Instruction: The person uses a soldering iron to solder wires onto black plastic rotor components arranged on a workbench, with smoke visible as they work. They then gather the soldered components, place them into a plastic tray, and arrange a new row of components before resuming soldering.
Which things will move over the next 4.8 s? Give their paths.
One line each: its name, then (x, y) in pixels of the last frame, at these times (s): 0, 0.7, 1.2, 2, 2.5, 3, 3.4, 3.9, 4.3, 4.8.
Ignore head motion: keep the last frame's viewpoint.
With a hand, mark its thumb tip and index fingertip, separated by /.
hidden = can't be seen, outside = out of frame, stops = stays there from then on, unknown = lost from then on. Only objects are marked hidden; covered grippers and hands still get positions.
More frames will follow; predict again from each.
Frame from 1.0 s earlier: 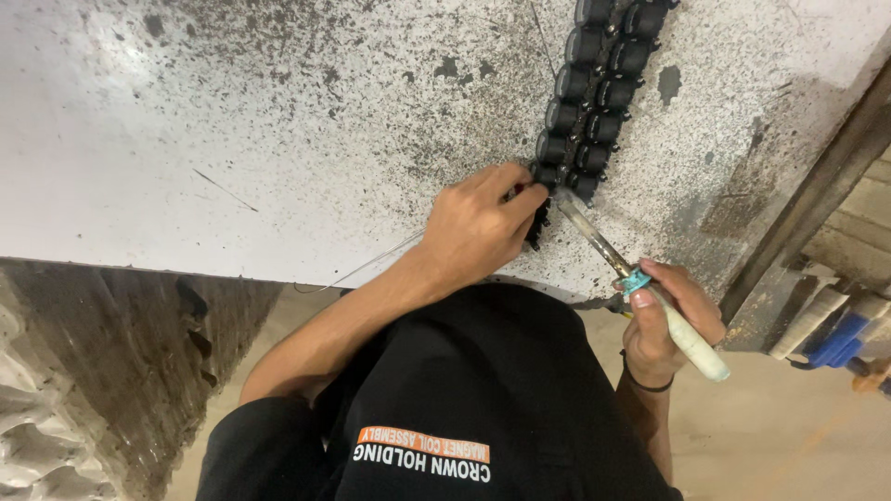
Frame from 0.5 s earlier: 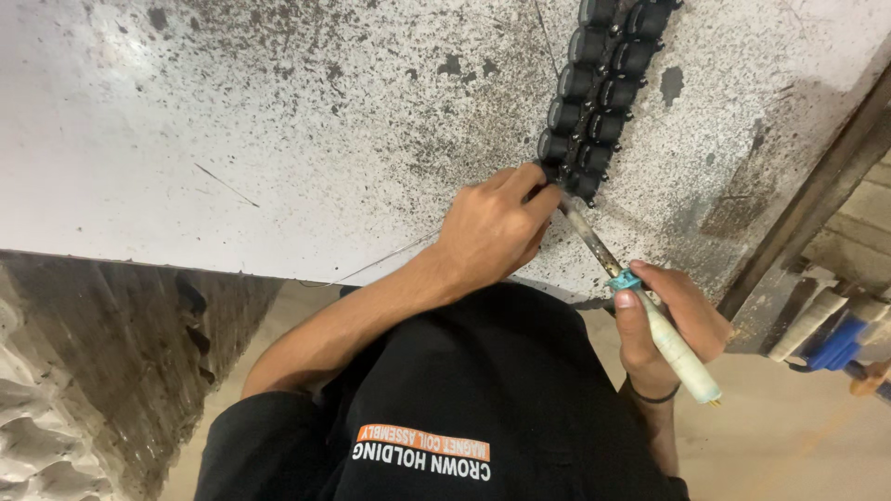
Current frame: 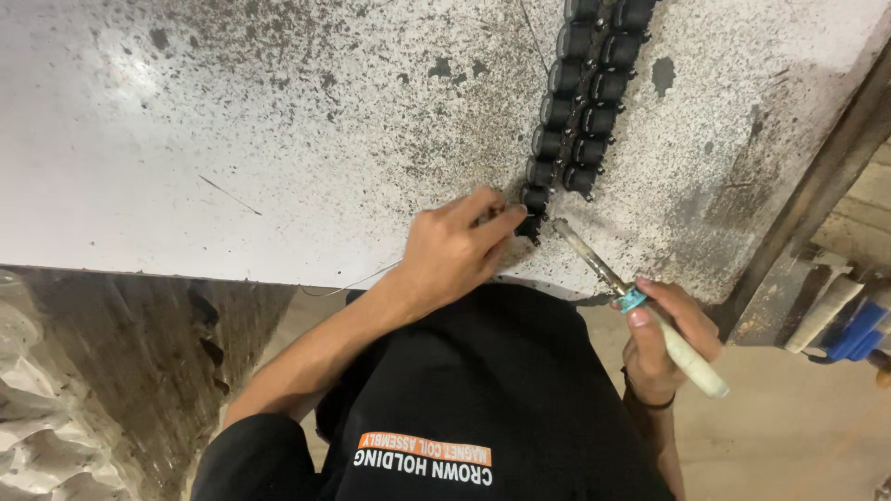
soldering iron with teal collar: (642, 306) (625, 311) (643, 316) (613, 339) (637, 343) (788, 374) (817, 313) (806, 310) stops
soldering iron with white handle: (830, 306) (830, 306) (830, 306) (830, 306) (830, 306) (830, 306) (832, 300) (782, 352) (662, 276) (639, 281)
thin solder wire: (393, 266) (413, 255) (386, 268) (410, 265) (388, 278) (475, 299) (552, 317) (610, 323) (511, 274) (508, 254)
left hand: (510, 242)/(523, 211) (529, 241)/(535, 224) (502, 231)/(513, 209) (516, 261)/(525, 246) (497, 256)/(518, 241) (558, 292)/(586, 323) (532, 292)/(550, 306) (600, 317)/(618, 318) (640, 308)/(654, 308) (540, 254)/(573, 256)
right hand: (639, 310)/(647, 281) (619, 311)/(631, 289) (645, 318)/(651, 291) (609, 336)/(623, 315) (627, 340)/(634, 313) (769, 386)/(764, 356) (749, 311)/(775, 311) (746, 342)/(770, 347) (621, 304)/(659, 294) (654, 319)/(628, 268)

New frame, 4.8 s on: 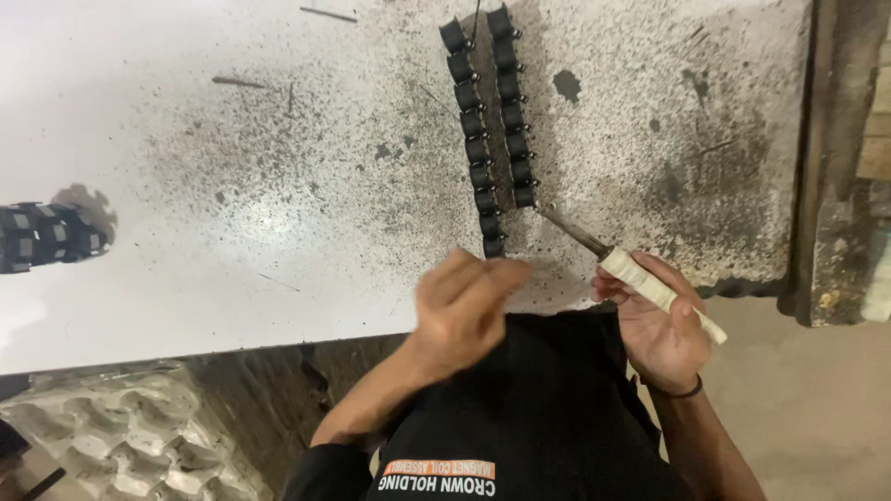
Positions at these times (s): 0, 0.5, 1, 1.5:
soldering iron with white handle: (633, 274) (602, 327) stops
thin solder wire: (501, 279) (497, 262) stops
left hand: (508, 272)/(528, 266) (479, 277)/(489, 257) (493, 284)/(500, 260) (483, 279)/(495, 261)
right hand: (685, 312)/(644, 263) (601, 332)/(601, 313) (609, 329)/(605, 313) (611, 329)/(614, 316)

